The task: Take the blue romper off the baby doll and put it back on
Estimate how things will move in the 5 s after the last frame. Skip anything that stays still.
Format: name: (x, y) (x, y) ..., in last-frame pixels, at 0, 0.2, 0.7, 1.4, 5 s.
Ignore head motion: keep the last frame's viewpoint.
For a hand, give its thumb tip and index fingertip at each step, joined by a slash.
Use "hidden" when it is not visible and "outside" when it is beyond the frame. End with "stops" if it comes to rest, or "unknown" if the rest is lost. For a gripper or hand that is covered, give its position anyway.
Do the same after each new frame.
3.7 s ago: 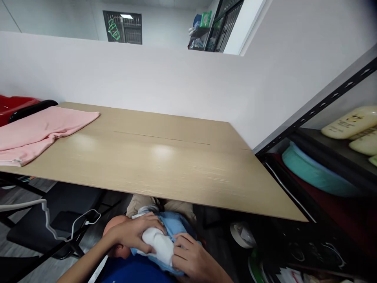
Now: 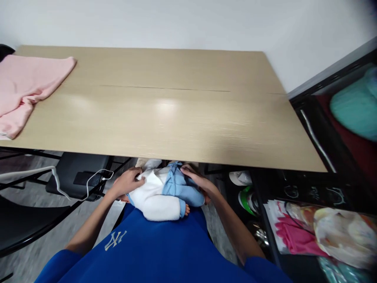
baby doll in white top: (158, 189) (159, 188) (158, 186) (153, 184) (174, 126)
blue romper: (183, 186) (182, 186) (186, 186) (240, 199) hidden
left hand: (144, 178)/(141, 179) (147, 176)/(140, 177) (145, 172)/(140, 176) (143, 171)/(138, 175) (163, 68)/(177, 69)
right hand: (183, 167)/(181, 169) (193, 180)/(196, 179) (200, 184)/(202, 186) (275, 202)/(286, 210) (189, 105)/(187, 104)

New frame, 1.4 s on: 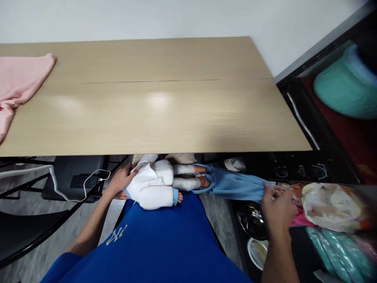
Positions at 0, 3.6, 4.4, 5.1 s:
baby doll in white top: (151, 179) (165, 120) (167, 101) (167, 99)
left hand: (139, 167)/(134, 172) (148, 60)/(163, 60) (153, 51)/(168, 49) (158, 53)/(169, 49)
right hand: (266, 183)/(276, 189) (178, 97)/(177, 96) (189, 96)/(192, 82) (189, 99)/(191, 87)

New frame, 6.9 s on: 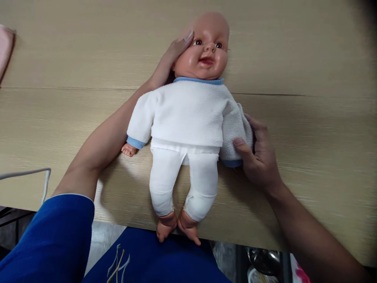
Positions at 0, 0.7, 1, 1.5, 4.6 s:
right hand: (232, 141)/(239, 114) (232, 141)/(240, 114) (231, 141)/(239, 114) (231, 142)/(239, 114) (285, 120)/(269, 114)

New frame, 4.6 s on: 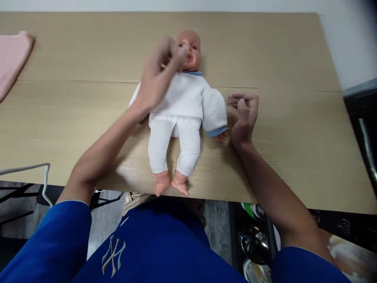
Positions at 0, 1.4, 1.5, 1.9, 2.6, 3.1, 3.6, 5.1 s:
blue romper: hidden hidden hidden (194, 251) outside (172, 246) (181, 223) (180, 193)
left hand: (187, 49)/(174, 70) (190, 230)/(188, 220) (187, 231)/(186, 222) (184, 263)/(195, 236) outside (173, 254)/(160, 225) (181, 220)/(169, 205) (170, 195)/(160, 187)

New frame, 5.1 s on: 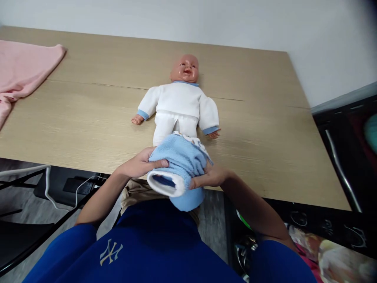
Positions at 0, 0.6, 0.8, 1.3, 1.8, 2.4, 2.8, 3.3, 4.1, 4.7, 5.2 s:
blue romper: (180, 167) (175, 169) (175, 167) (181, 145) (176, 156) (181, 146) (179, 145) (183, 142) (190, 143) (193, 141) (195, 136)
left hand: (172, 163)/(162, 166) (157, 164)/(160, 164) (158, 164)/(160, 159) (164, 145)/(163, 140) (160, 157)/(159, 148) (158, 143)/(161, 137) (156, 144)/(156, 140) (189, 138)/(183, 131) (192, 142)/(187, 142) (189, 143)/(183, 142) (192, 153)/(181, 154)
right hand: (184, 190)/(165, 167) (170, 166)/(167, 153) (173, 162)/(170, 155) (179, 139)/(177, 133) (174, 153)/(171, 137) (177, 142)/(174, 138) (184, 145)/(180, 134) (199, 131)/(202, 128) unknown

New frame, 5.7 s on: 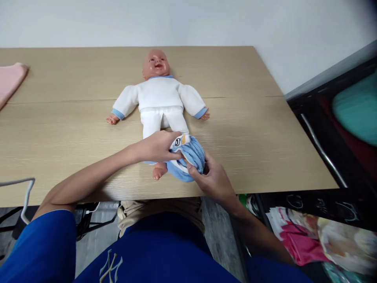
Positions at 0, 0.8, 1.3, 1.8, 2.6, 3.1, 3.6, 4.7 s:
baby doll in white top: (160, 102) (160, 102) (160, 102) (160, 102) (160, 102) (161, 107) (160, 110) (159, 117)
blue romper: (184, 158) (179, 158) (180, 149) (174, 150) (167, 144) (165, 133) (164, 134) (162, 137)
left hand: (180, 154)/(178, 148) (174, 156)/(179, 140) (173, 153)/(174, 147) (173, 158)/(170, 141) (150, 145)/(147, 140) (150, 114)/(144, 118) (141, 112)/(138, 117) (143, 114)/(138, 120)
right hand: (186, 163)/(187, 156) (187, 161)/(191, 156) (190, 155)/(189, 150) (191, 152)/(189, 143) (186, 128)/(188, 130) (183, 111)/(185, 117) (183, 112)/(184, 115) (183, 114)/(183, 116)

